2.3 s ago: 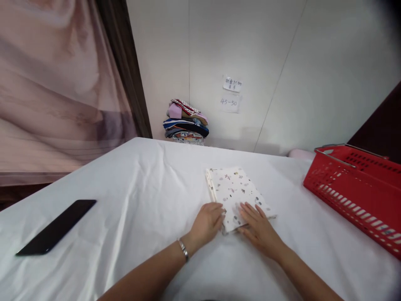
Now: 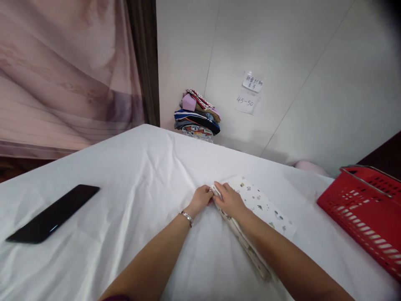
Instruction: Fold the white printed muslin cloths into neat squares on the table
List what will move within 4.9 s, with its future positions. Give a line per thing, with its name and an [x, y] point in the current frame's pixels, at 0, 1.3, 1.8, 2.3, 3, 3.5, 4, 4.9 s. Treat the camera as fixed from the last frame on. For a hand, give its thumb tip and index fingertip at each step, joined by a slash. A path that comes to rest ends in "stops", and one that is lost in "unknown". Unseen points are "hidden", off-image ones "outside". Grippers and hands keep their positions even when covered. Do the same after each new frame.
white printed muslin cloth: [253, 212] [253, 213] [253, 213] [253, 212] [250, 212] [250, 214] [250, 214] [246, 216]
left hand: [213, 193]/[213, 194] [213, 195]/[216, 188] [210, 193]/[214, 191] [215, 187]/[214, 191] [213, 188]/[212, 190] [211, 215]/[207, 214] [238, 222]/[237, 205] [230, 187]/[221, 180]
right hand: [216, 197]/[215, 182] [216, 199]/[215, 188] [218, 197]/[215, 188] [217, 201]/[213, 191] [260, 267]/[249, 242] [288, 274]/[275, 250] [259, 231]/[258, 215] [270, 211]/[272, 202]

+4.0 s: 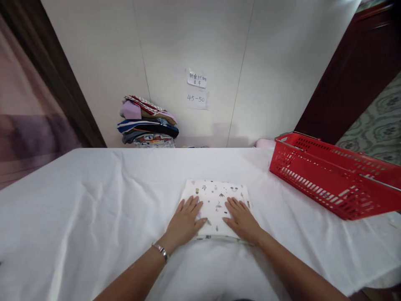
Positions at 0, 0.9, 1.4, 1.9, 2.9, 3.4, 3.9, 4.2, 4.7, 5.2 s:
white printed muslin cloth: [215, 207] [215, 210] [212, 206] [202, 195] [198, 194] [198, 195] [199, 197] stops
left hand: [205, 220]/[203, 204] [193, 189]/[184, 185] [188, 185]/[177, 179] [181, 194]/[175, 185] [191, 219]/[194, 212] [190, 221]/[195, 211] [184, 225]/[193, 217] [181, 230]/[187, 222] [208, 230]/[209, 210] [186, 240]/[189, 219]
right hand: [224, 219]/[224, 204] [234, 196]/[235, 187] [236, 205]/[237, 192] [223, 196]/[220, 190] [222, 217]/[217, 210] [223, 217]/[215, 208] [226, 218]/[216, 210] [227, 218]/[215, 212] [224, 220]/[213, 212] [215, 229]/[208, 214]

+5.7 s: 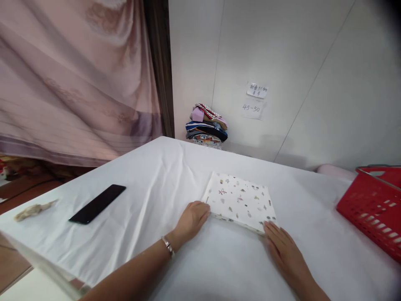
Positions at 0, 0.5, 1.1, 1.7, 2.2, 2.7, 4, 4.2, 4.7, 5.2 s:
left hand: [208, 214]/[212, 213] [208, 203]/[203, 194] [210, 202]/[204, 194] [208, 196]/[202, 193] [208, 198]/[202, 192] [208, 200]/[202, 190] [225, 217]/[227, 218] [225, 218]/[227, 220] [226, 219]/[228, 218] [227, 218]/[229, 217]
right hand: [268, 243]/[262, 227] [269, 222]/[272, 212] [265, 220]/[276, 209] [264, 216]/[269, 222] [266, 216]/[269, 223] [268, 216]/[270, 215] [255, 228]/[248, 223] [254, 231]/[248, 224] [253, 233]/[248, 222] [255, 230]/[248, 221]

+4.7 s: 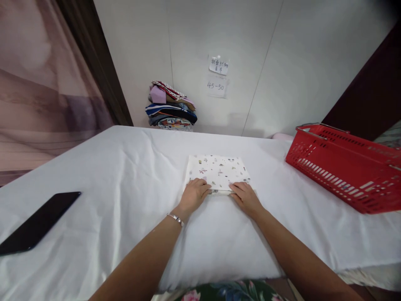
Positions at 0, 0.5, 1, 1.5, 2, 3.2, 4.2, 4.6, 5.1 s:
right hand: [233, 193]/[228, 187] [235, 190]/[228, 185] [234, 189]/[228, 185] [234, 190]/[229, 189] [233, 191]/[228, 190] [230, 191]/[224, 190] [247, 195]/[240, 190] stops

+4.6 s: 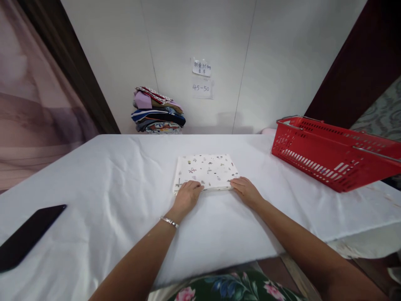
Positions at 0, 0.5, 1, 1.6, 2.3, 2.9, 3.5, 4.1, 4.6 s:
white printed muslin cloth: [206, 171] [205, 172] [205, 171] [205, 170] [205, 170] [206, 170] [207, 169] [210, 166] [215, 187]
left hand: [199, 190]/[204, 189] [199, 191]/[203, 188] [189, 192]/[200, 187] [183, 192]/[196, 183] [191, 192]/[196, 181] [198, 186]/[208, 176] [187, 185]/[198, 175] [179, 176]/[194, 162] [180, 149]/[177, 137]
right hand: [234, 188]/[229, 185] [236, 188]/[228, 184] [238, 189]/[228, 184] [237, 188]/[226, 182] [234, 181]/[226, 180] [237, 178]/[227, 177] [236, 182]/[226, 176] [242, 172]/[231, 166] [242, 151]/[236, 144]

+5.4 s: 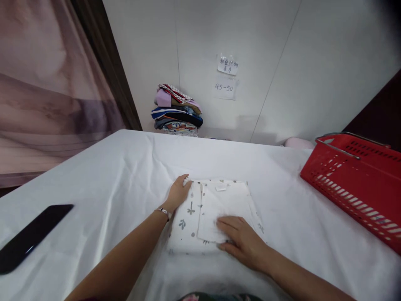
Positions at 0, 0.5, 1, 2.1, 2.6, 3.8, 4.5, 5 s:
left hand: [190, 181]/[188, 175] [190, 181]/[189, 174] [192, 179]/[189, 176] [200, 186]/[203, 182] [201, 186]/[206, 182] [206, 188]/[208, 180] [209, 194]/[208, 182] [203, 184]/[204, 180]
right hand: [222, 248]/[215, 226] [228, 214]/[227, 220] [246, 185]/[244, 189] [241, 185]/[243, 187] [246, 184]/[243, 186] [245, 182]/[245, 179] [228, 193]/[228, 181] [234, 186]/[230, 182]

